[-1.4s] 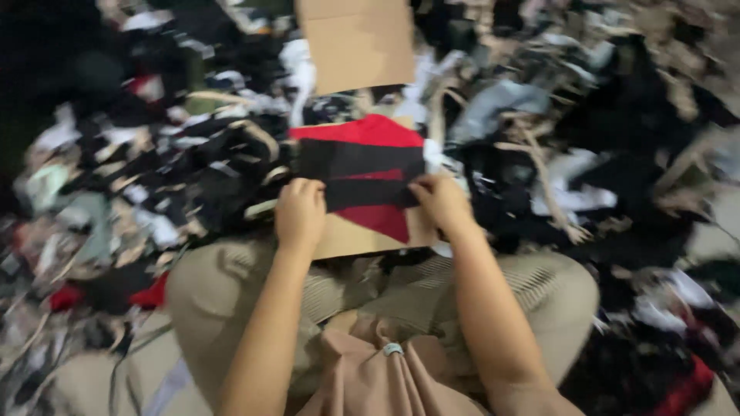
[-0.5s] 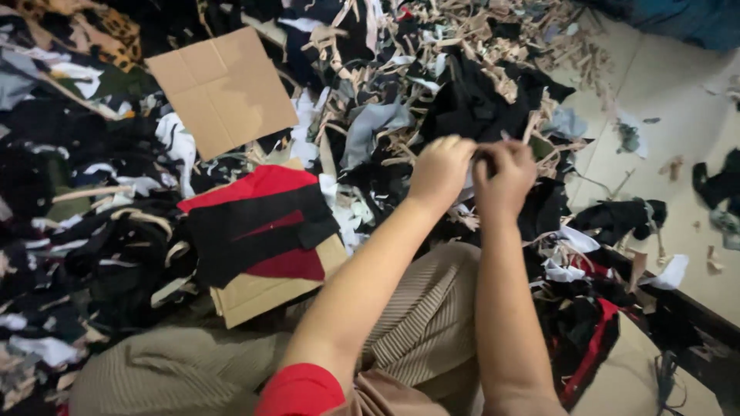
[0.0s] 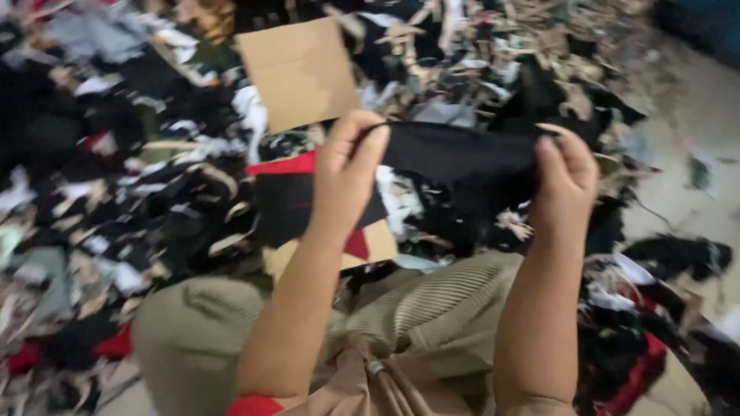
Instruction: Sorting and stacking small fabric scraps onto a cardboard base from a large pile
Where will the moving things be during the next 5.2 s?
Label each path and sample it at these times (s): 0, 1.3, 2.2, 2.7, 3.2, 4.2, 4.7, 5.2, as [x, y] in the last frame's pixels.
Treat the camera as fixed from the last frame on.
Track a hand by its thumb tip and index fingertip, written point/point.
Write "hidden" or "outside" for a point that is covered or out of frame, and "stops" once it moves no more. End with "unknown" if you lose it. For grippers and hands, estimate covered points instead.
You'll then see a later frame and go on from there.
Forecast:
wide black fabric piece: [460, 162] [283, 233] [272, 256] [261, 262] [271, 256] [279, 253] [282, 253] [293, 252]
left hand: [383, 135]/[387, 131] [250, 235]/[248, 233] [255, 287]/[253, 282] [263, 275]/[262, 278] [269, 251]/[268, 256] [268, 259]/[264, 273] [261, 261]/[256, 266] [321, 256]/[320, 237]
right hand: [539, 143]/[537, 128] [373, 229]/[383, 209] [397, 245]/[403, 227] [383, 230]/[397, 221] [388, 222]/[396, 216] [392, 235]/[403, 227] [395, 239]/[401, 225] [380, 245]/[398, 232]

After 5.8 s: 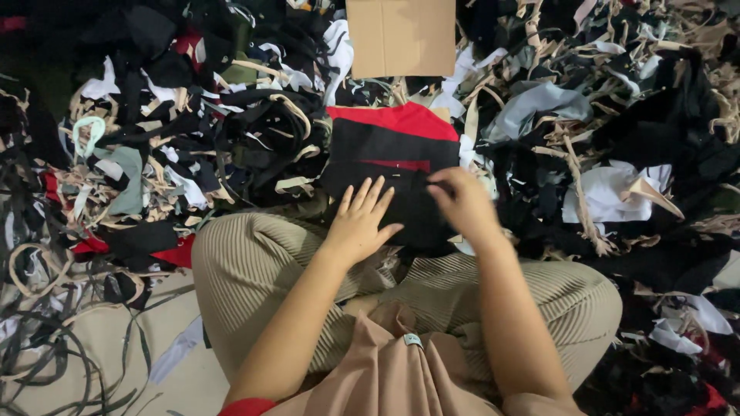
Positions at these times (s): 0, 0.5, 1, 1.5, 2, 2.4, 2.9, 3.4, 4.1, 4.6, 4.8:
white fabric scrap bunch: [476, 164] [476, 164] [476, 164] [468, 176] [493, 160] [506, 157] [524, 137] [555, 63] [454, 95] [434, 153] [427, 150]
pale zigzag fabric strip: hidden hidden hidden hidden hidden hidden hidden hidden [441, 157] [406, 188] [403, 186]
thin beige fabric string: hidden hidden hidden hidden hidden hidden hidden [565, 18] [456, 63] hidden hidden
small black fabric scrap: hidden hidden hidden hidden hidden hidden hidden [528, 134] [526, 155] [524, 169] [524, 169]
left hand: [400, 227]/[391, 191] [399, 202]/[393, 168] [400, 194]/[389, 164] [426, 220]/[424, 189] [424, 222]/[422, 190] [480, 174]/[469, 140] [536, 163]/[532, 156] [567, 73]/[553, 63] [473, 97]/[461, 87] [434, 171]/[420, 156] [424, 153]/[415, 145]
right hand: [431, 190]/[432, 180] [405, 194]/[408, 165] [427, 185]/[429, 166] [472, 178]/[472, 160] [517, 173]/[516, 160] [524, 171]/[523, 163] [537, 150]/[548, 142] [521, 173]/[530, 156] [472, 168]/[508, 112] [461, 137]/[435, 150] [428, 148]/[434, 140]

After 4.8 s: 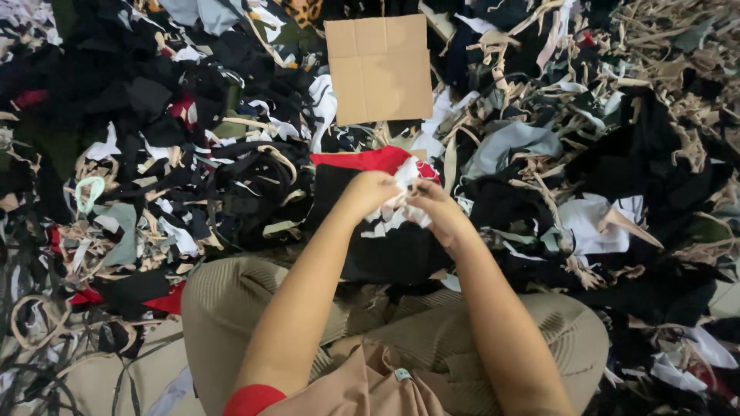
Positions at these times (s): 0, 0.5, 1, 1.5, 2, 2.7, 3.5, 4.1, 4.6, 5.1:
white fabric scrap bunch: [402, 194] [400, 181] [407, 174] [393, 181] [374, 160] [387, 148] [395, 166] [396, 171] [401, 169] [391, 166]
left hand: [401, 196]/[394, 188] [383, 195]/[388, 174] [409, 194]/[390, 153] [364, 189]/[359, 167] [355, 163]/[350, 151] [374, 138]/[368, 126] [368, 174]/[366, 156] [358, 211]/[353, 199] [383, 167]/[382, 163] [365, 163]/[366, 158]
right hand: [405, 191]/[413, 182] [423, 201]/[426, 174] [401, 179]/[410, 182] [406, 172]/[411, 160] [403, 160]/[405, 159] [397, 152]/[401, 146] [419, 173]/[416, 165] [408, 215]/[411, 205] [415, 188]/[422, 156] [407, 157]/[400, 144]

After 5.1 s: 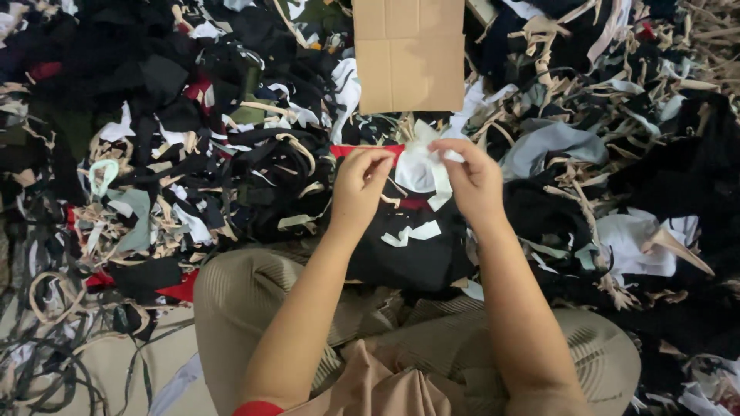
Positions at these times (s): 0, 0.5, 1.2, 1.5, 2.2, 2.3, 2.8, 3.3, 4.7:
thin beige fabric string: [388, 199] [379, 184] stops
small black fabric scrap: hidden hidden [523, 213] [523, 213] [524, 205] [529, 194] [565, 160] [579, 160] [584, 186]
left hand: [393, 161]/[394, 156] [433, 205]/[429, 173] [461, 353]/[496, 344] [426, 222]/[443, 205] [414, 192]/[412, 190] [425, 187]/[424, 185] [569, 185]/[549, 192] [587, 153]/[567, 150] [564, 158]/[549, 169]
right hand: [439, 156]/[433, 142] [451, 170]/[445, 161] [424, 243]/[416, 231] [416, 212]/[417, 203] [531, 198]/[538, 192] [543, 185]/[544, 176] [604, 157]/[613, 155] [579, 181]/[619, 167] [621, 191]/[633, 196]

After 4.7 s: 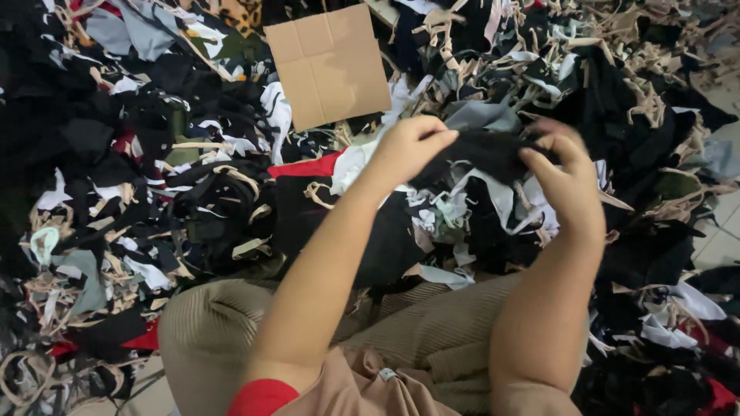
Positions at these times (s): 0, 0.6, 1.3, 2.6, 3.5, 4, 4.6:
small black fabric scrap: [483, 155] [484, 127] [458, 144] stops
tangle of small white scraps: [445, 210] [445, 210] [452, 195] [324, 179] [306, 176] [299, 179] [299, 179]
left hand: [455, 133]/[448, 146] [472, 128]/[443, 75] [427, 203]/[417, 154] [323, 182]/[318, 173] [327, 196]/[317, 170] [406, 227]/[399, 202] [468, 176]/[456, 127]
right hand: [526, 152]/[537, 154] [507, 154]/[507, 138] [464, 201]/[462, 184] [310, 175]/[321, 161] [371, 168]/[359, 159] [430, 212]/[435, 191] [458, 171]/[453, 135]

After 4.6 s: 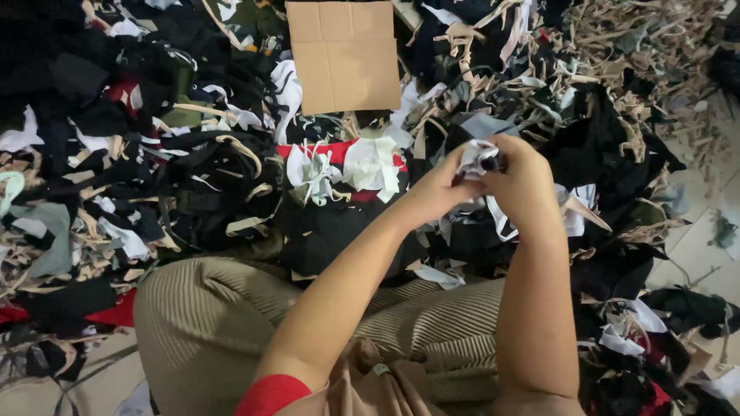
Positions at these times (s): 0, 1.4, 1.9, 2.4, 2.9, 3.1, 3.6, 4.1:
gray and white scrap bunch: [476, 159] [320, 173] [323, 182] [326, 173] [327, 172] [331, 178] stops
left hand: [492, 186]/[485, 138] [323, 186]/[314, 163] [332, 175]/[333, 149] [316, 181]/[317, 164] [344, 208]/[338, 168] [345, 204]/[341, 170] [358, 200]/[348, 165] [414, 174]/[412, 165]
right hand: [478, 180]/[479, 146] [356, 165]/[360, 150] [339, 165]/[331, 141] [364, 150]/[358, 147] [351, 192]/[352, 159] [355, 193]/[350, 174] [412, 179]/[408, 169] [486, 156]/[485, 152]

